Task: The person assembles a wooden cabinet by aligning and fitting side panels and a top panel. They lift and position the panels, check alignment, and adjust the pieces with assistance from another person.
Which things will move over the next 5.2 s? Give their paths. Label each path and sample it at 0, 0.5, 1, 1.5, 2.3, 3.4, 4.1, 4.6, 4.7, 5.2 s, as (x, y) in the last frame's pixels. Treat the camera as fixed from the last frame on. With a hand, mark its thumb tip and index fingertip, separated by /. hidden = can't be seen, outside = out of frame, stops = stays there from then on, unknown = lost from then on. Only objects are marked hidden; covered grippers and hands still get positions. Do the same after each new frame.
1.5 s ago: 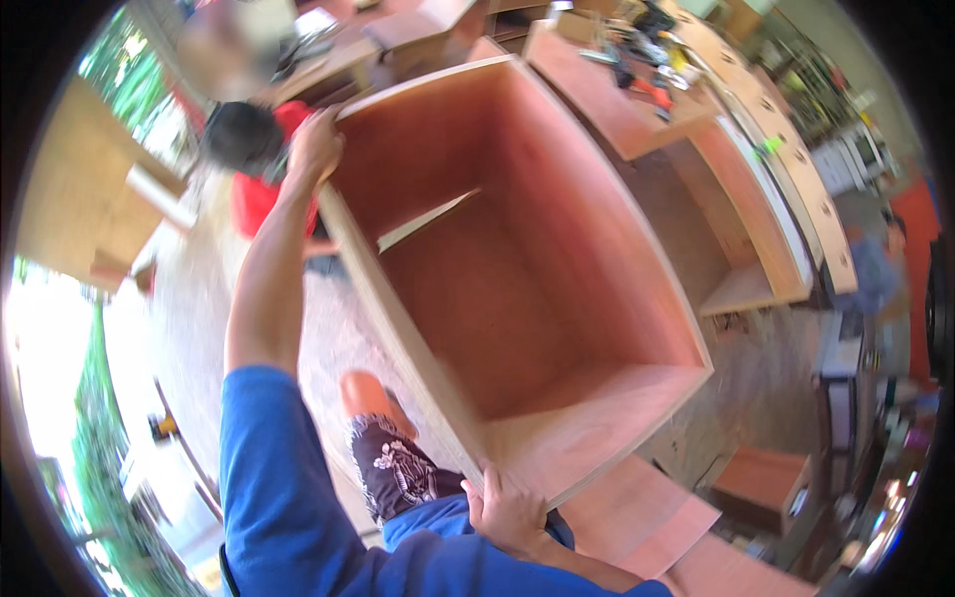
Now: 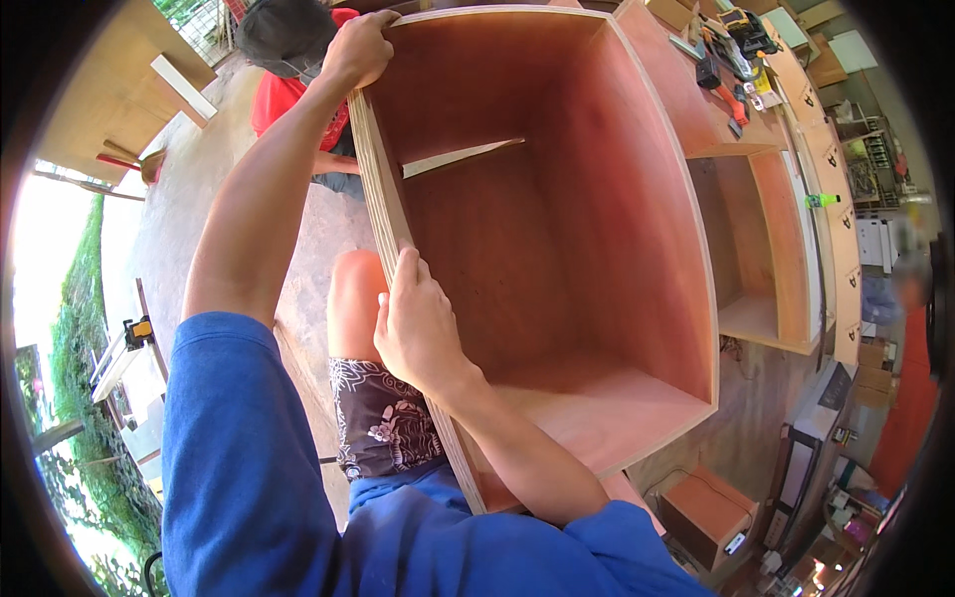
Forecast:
open plywood cabinet box: (522, 251) (535, 252) (541, 247) (547, 232) (555, 221) (539, 249) (537, 224) (541, 223) stops
left hand: (382, 39)/(394, 13) (387, 42)/(388, 14) (369, 44)/(373, 19) (371, 40)/(377, 21) (370, 41)/(386, 23) (375, 36)/(389, 17) (427, 51)/(387, 19) (424, 46)/(393, 24) (423, 46)/(391, 24) (414, 50)/(389, 25)
right hand: (388, 297)/(406, 249) (375, 304)/(399, 249) (355, 276)/(383, 240) (362, 273)/(390, 229) (370, 284)/(391, 242) (379, 294)/(399, 241) (369, 293)/(387, 262) (366, 293)/(396, 241) (369, 289)/(398, 242) (385, 371)/(416, 283)

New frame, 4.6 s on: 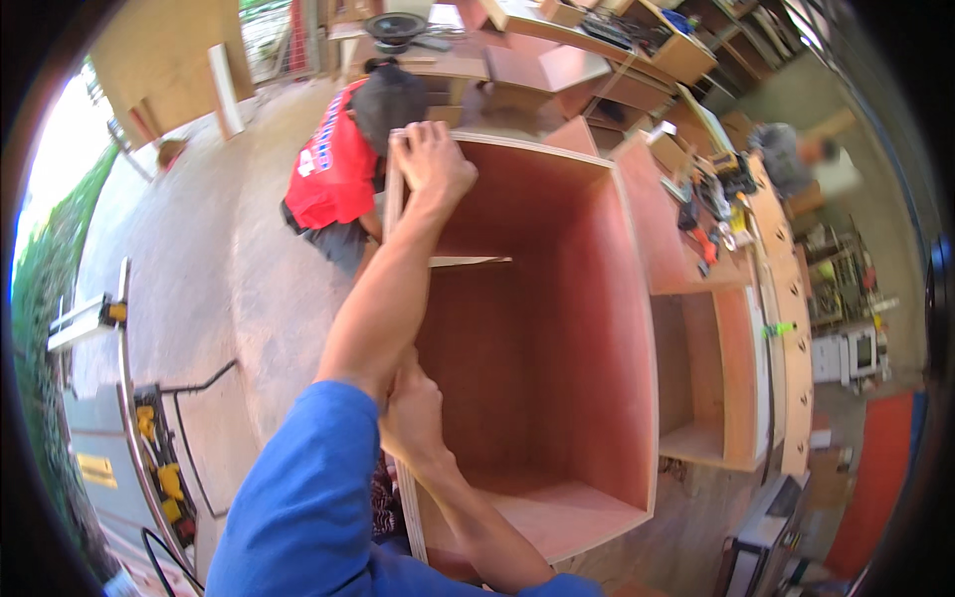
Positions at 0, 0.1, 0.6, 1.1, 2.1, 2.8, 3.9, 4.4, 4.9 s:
open plywood cabinet box: (519, 346) (520, 346) (524, 349) (521, 341) (520, 356) (518, 369) (487, 405) (509, 374) (525, 360)
left hand: (456, 161)/(437, 130) (456, 160)/(435, 130) (447, 161)/(433, 130) (447, 162)/(431, 132) (452, 173)/(433, 127) (402, 167)/(422, 127) (399, 141)/(396, 119) (426, 177)/(438, 112) (436, 187)/(437, 126)
right hand: (363, 373)/(396, 335) (366, 370)/(397, 336) (363, 444)/(408, 377) (367, 443)/(405, 374) (372, 448)/(404, 374) (369, 447)/(406, 378) (355, 444)/(387, 372) (360, 444)/(400, 369) (366, 440)/(408, 366)

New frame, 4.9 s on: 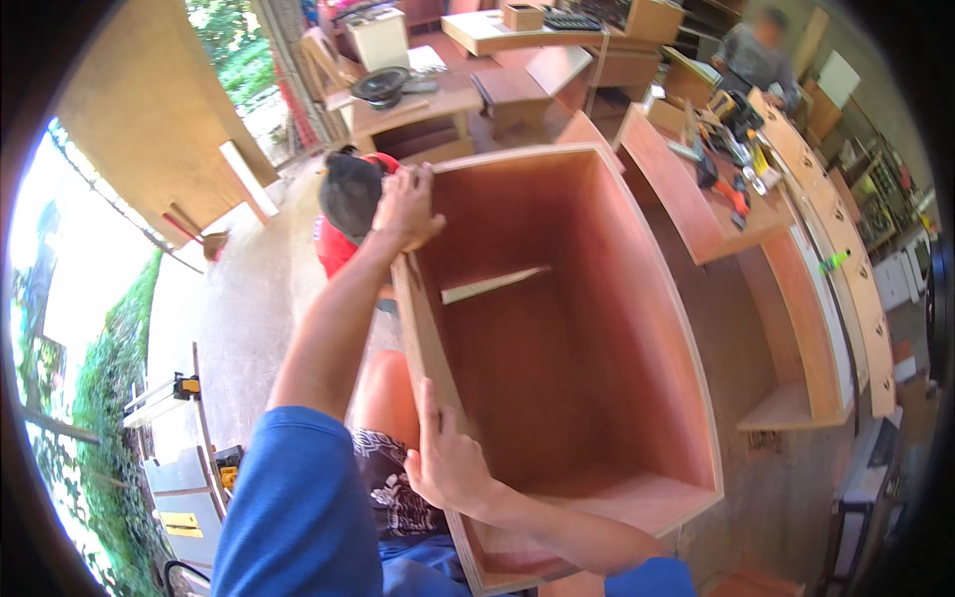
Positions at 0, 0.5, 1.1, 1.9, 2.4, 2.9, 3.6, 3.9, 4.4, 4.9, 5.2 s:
open plywood cabinet box: (555, 355) (548, 347) (552, 346) (528, 337) (542, 338) (542, 337) (569, 339) (570, 347) (565, 353) stops
left hand: (441, 218)/(424, 164) (430, 204)/(430, 166) (426, 201)/(431, 166) (431, 197)/(434, 165) (425, 201)/(432, 167) (423, 200)/(431, 166) (408, 205)/(421, 166) (405, 205)/(418, 164) stops
right hand: (411, 453)/(436, 379) (418, 456)/(439, 379) (418, 456)/(442, 381) (422, 460)/(446, 379) (415, 460)/(445, 382) (417, 453)/(446, 383) (404, 445)/(431, 382) (400, 466)/(432, 408) (405, 485)/(422, 403) (416, 472)/(429, 396) (416, 469)/(429, 393)

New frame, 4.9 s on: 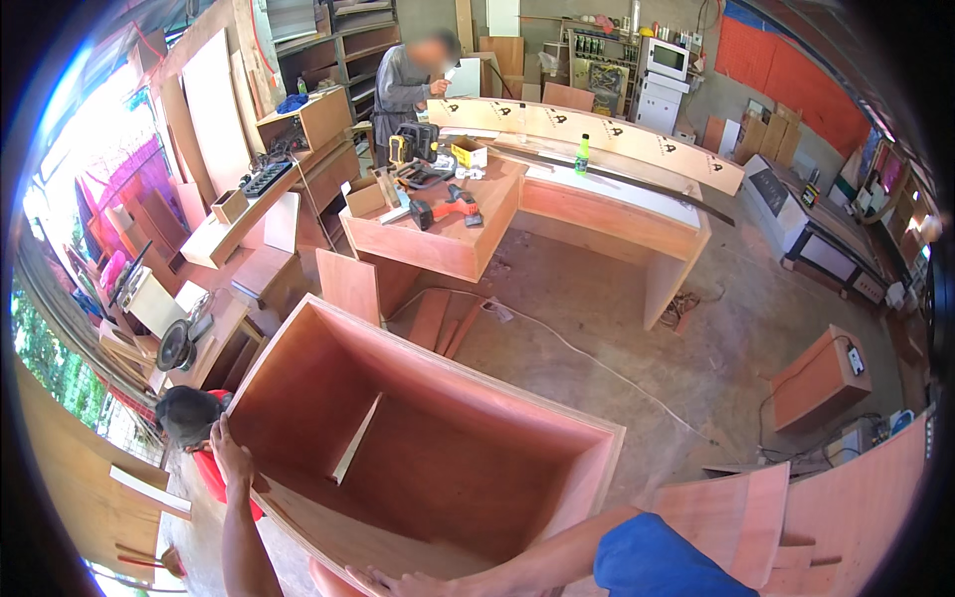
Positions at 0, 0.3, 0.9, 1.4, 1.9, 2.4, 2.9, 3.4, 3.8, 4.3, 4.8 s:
left hand: (238, 450)/(220, 414) (239, 450)/(220, 413) (238, 449)/(220, 412) (237, 447)/(221, 412) (239, 447)/(220, 411) (242, 447)/(221, 413) (247, 446)/(223, 413) (244, 445)/(224, 417) (245, 446)/(232, 423) (251, 444)/(237, 429) (243, 441)/(219, 417)

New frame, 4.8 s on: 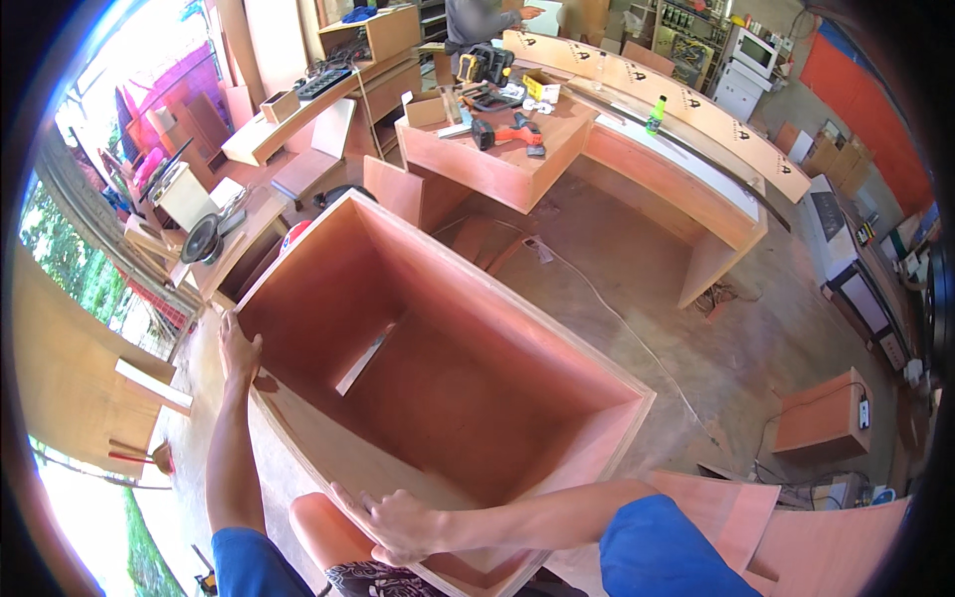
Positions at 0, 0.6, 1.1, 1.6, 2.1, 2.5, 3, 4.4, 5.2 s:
open plywood cabinet box: (430, 381) (411, 379) (373, 383) (427, 408) (407, 391) (409, 398) (399, 401) (419, 393) (426, 373)
left hand: (254, 336)/(233, 309) (263, 338)/(241, 303) (273, 338)/(247, 309) (316, 408)/(265, 387) (297, 437)/(269, 428) (299, 454)/(273, 448) (314, 473)/(290, 484) (462, 543)/(420, 576) (473, 549)/(434, 572)
right hand: (380, 543)/(340, 482) (399, 543)/(357, 480) (416, 553)/(420, 510) (441, 588)/(444, 559) (569, 590)/(583, 576) (645, 533)/(641, 549) (675, 436)/(677, 447) (682, 325)/(674, 330) (505, 350)/(483, 335)

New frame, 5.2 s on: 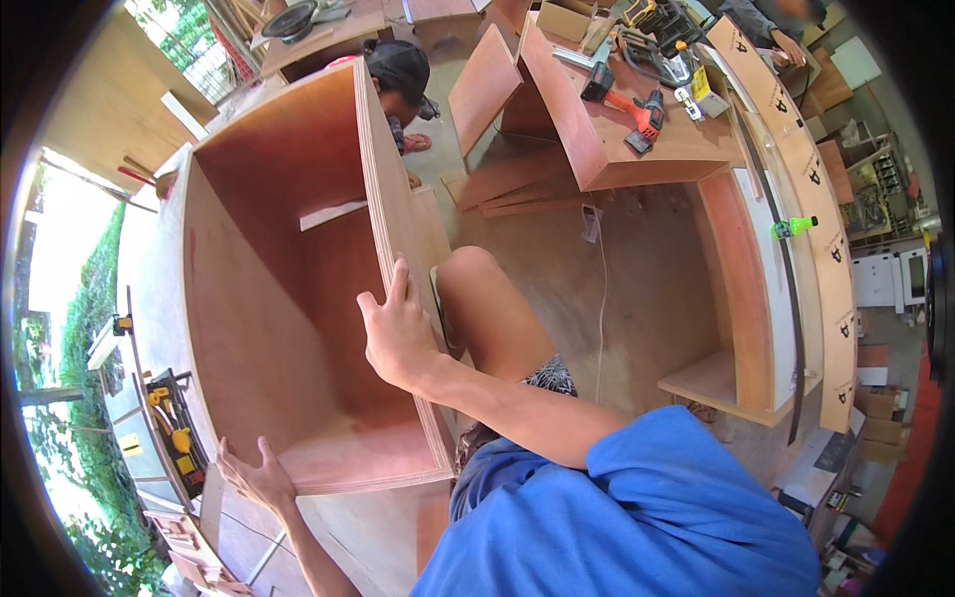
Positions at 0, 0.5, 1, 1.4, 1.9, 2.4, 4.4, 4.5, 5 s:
left hand: (258, 444)/(222, 439) (258, 438)/(227, 435) (255, 439)/(237, 439) (259, 437)/(225, 440) (192, 321)/(187, 344) (210, 326)/(197, 344) (213, 343)/(196, 341) stops
right hand: (382, 326)/(374, 298) (382, 319)/(373, 297) (381, 323)/(379, 293) (378, 322)/(371, 297) (379, 316)/(371, 289) (356, 325)/(376, 292) (361, 334)/(381, 304) (362, 328)/(384, 297) (365, 324)/(382, 297)

